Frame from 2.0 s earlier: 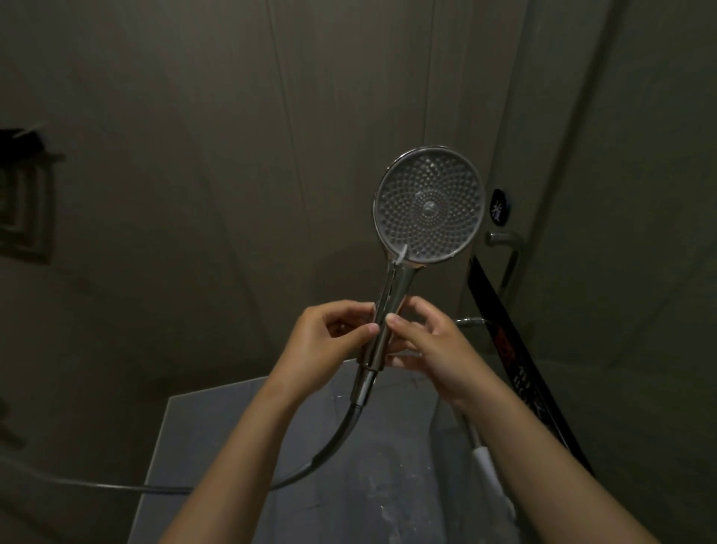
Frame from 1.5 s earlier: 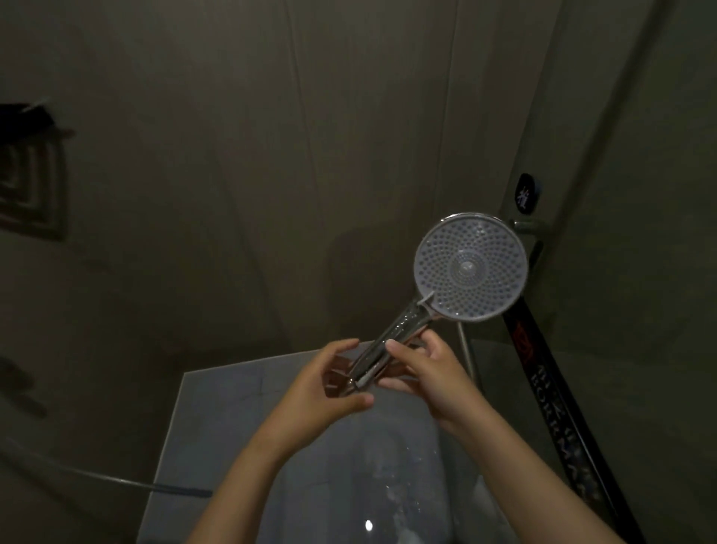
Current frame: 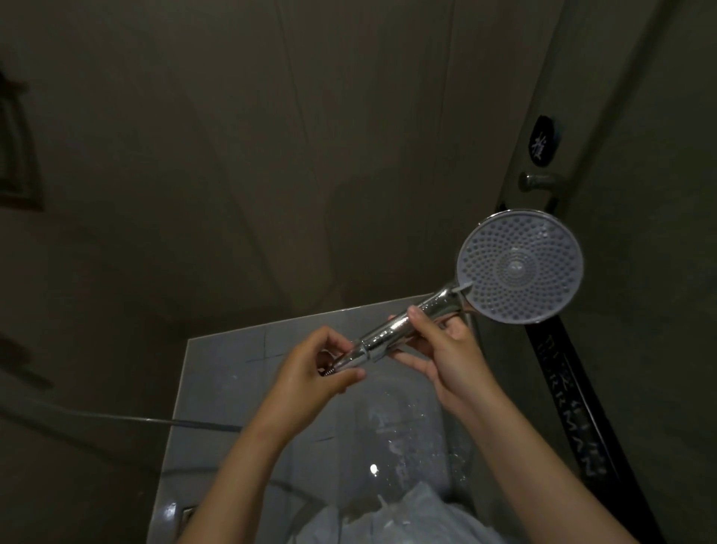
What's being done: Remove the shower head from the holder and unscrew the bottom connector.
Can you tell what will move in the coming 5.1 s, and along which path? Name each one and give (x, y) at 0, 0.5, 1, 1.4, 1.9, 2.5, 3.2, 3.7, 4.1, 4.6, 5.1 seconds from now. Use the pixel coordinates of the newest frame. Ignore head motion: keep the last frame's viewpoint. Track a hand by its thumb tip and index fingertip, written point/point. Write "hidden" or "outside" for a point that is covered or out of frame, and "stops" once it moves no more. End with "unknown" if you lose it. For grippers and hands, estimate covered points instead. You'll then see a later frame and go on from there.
round chrome shower head: (495, 278) (492, 284) (493, 285) (490, 282) (490, 285) (487, 288) (486, 288) (482, 289) stops
metal shower hose with connector: (202, 425) (204, 434) (198, 446) (206, 422) (194, 456) (205, 429) (202, 454) (206, 435) (194, 463) (199, 446) (203, 458)
left hand: (365, 374)/(352, 354) (356, 355)/(358, 372) (354, 365)/(350, 375) (365, 377)/(357, 372) (353, 365)/(352, 384) (360, 374)/(345, 380) (362, 381)/(348, 376) (352, 366)/(358, 386) (355, 388)/(336, 392) (351, 384)/(352, 400) (349, 379)/(344, 400)
right hand: (408, 310)/(409, 308) (409, 315)/(412, 312) (409, 313)/(412, 312) (409, 315)/(410, 314) (409, 317)/(412, 315) (407, 319)/(408, 318) (406, 319)/(405, 315) (404, 322)/(406, 321) (401, 324)/(403, 323) stops

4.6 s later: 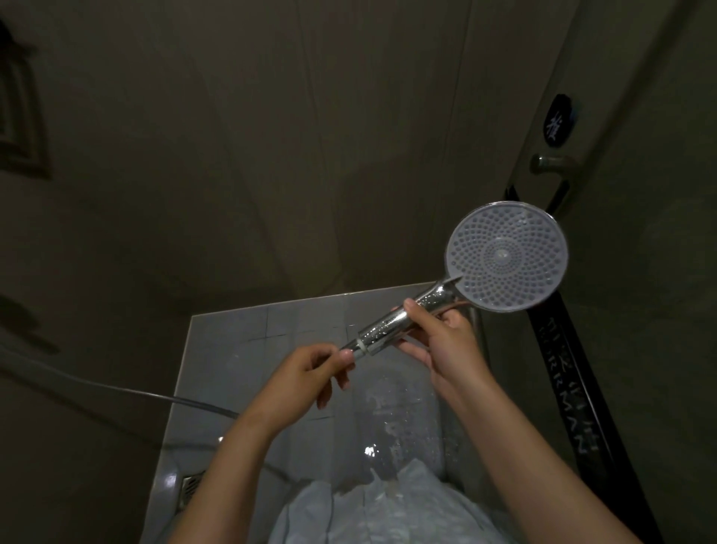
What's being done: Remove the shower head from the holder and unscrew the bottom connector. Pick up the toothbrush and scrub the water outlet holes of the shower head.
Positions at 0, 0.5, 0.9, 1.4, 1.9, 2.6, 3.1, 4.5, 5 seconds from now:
round chrome shower head: (483, 269) (483, 270) (484, 271) (489, 267) (490, 271) (484, 265) (488, 243) (373, 240) (285, 221)
metal shower hose with connector: (202, 405) (205, 416) (206, 410) (209, 407) (209, 409) (194, 411) (200, 404) (207, 370) (149, 391)
left hand: (352, 354)/(352, 370) (350, 350)/(344, 370) (365, 364)/(350, 364) (357, 345)/(352, 372) (362, 359)/(348, 364) (318, 339)/(326, 368) (325, 342)/(333, 368) (369, 331)/(368, 303) (313, 314)/(305, 297)
right hand: (403, 302)/(407, 300) (406, 303)/(407, 301) (406, 304)/(407, 300) (412, 302)/(414, 299) (412, 302)/(413, 299) (409, 299)/(413, 298) (413, 291)/(420, 288) (353, 302)/(357, 288) (284, 300)/(287, 274)

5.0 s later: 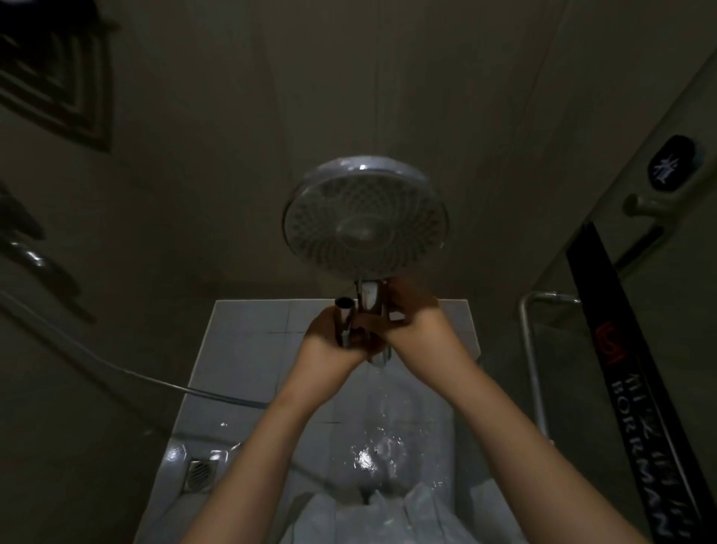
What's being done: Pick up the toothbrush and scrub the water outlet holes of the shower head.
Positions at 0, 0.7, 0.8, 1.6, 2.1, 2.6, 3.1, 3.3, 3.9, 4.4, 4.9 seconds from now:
round chrome shower head: (366, 236) (205, 193) (181, 189) (145, 87) (32, 17) outside outside outside outside (130, 27) (200, 124)
metal shower hose with connector: (215, 397) (96, 337) (88, 327) (117, 198) (111, 122) (44, 44) (41, 23) (32, 22) (87, 50) (202, 156) (116, 278)
white toothbrush: hidden outside outside outside outside outside outside outside outside (239, 87) (298, 169)
left hand: (382, 337)/(378, 319) (254, 292)/(237, 284) (241, 281)/(228, 271) (204, 157)/(194, 149) (112, 93)/(99, 73) (53, 5)/outside outside outside (90, 2)/outside (208, 111)/(195, 91) (260, 217)/(246, 203)
right hand: (355, 318)/(360, 291) (221, 264)/(224, 251) (206, 256)/(205, 238) (185, 136)/(167, 123) (83, 66)/(68, 51) outside outside outside (165, 2)/outside (275, 96)/(268, 90) (329, 195)/(324, 189)

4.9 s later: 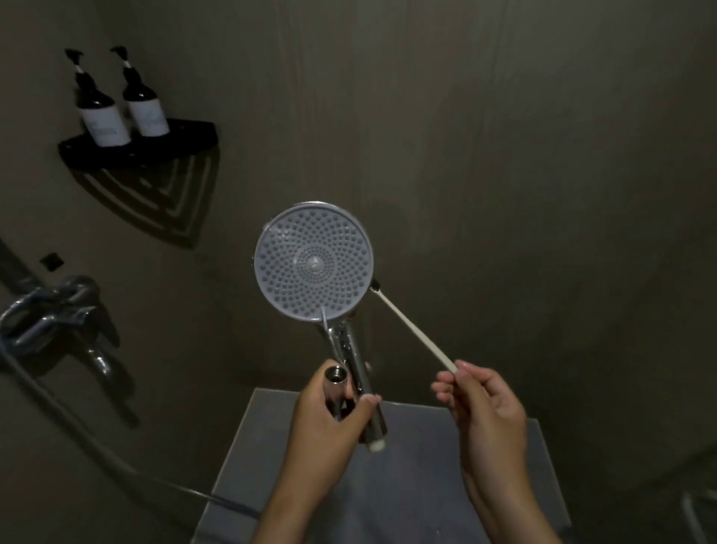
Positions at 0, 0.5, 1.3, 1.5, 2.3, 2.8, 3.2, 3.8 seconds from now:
round chrome shower head: (322, 286) (413, 380) (531, 412) (554, 412) (593, 452) (591, 470) (574, 467) (562, 458)
metal shower hose with connector: (207, 496) outside outside outside outside outside outside outside
white toothbrush: (417, 332) (568, 400) (632, 429) (658, 431) (680, 469) (683, 468) (708, 463) (694, 474)
left hand: (375, 396)/(367, 387) (482, 527)/(465, 499) outside outside outside outside outside outside
right hand: (456, 370)/(452, 364) (612, 493)/(626, 489) (696, 500)/outside (714, 504)/outside outside outside outside outside

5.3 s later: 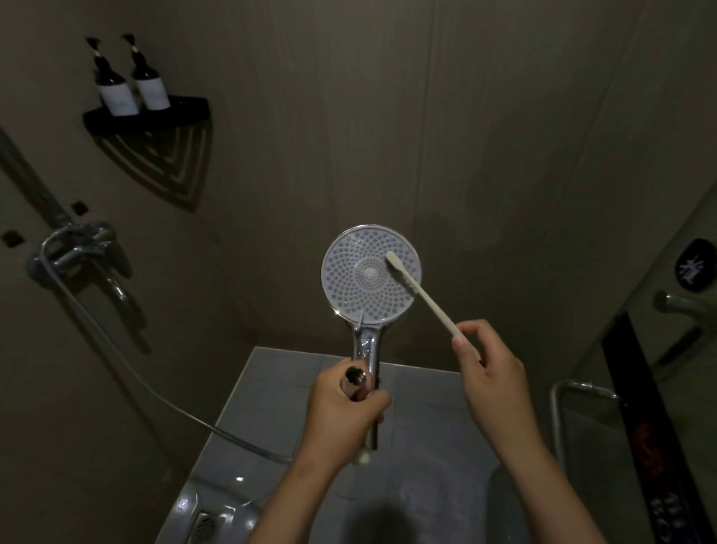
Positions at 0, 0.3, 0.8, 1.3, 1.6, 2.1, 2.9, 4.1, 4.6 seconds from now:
round chrome shower head: (370, 296) (359, 292) (361, 291) (354, 295) (347, 295) (349, 299) (335, 298) (328, 295) (329, 302)
white toothbrush: (432, 305) (464, 297) (430, 303) (410, 312) (421, 312) (400, 320) (399, 320) (404, 326) (382, 340)
left hand: (381, 395)/(367, 400) (377, 390)/(360, 397) (376, 388)/(361, 394) (373, 392)/(361, 398) (367, 390)/(353, 400) (372, 395)/(362, 402) (360, 391)/(349, 400) (350, 390)/(341, 399) (356, 397)/(340, 407)
right hand: (453, 338)/(450, 342) (476, 329)/(471, 333) (452, 334)/(448, 337) (432, 345)/(428, 349) (446, 345)/(443, 351) (423, 351)/(420, 357) (422, 353)/(421, 364) (428, 360)/(421, 372) (402, 370)/(395, 381)

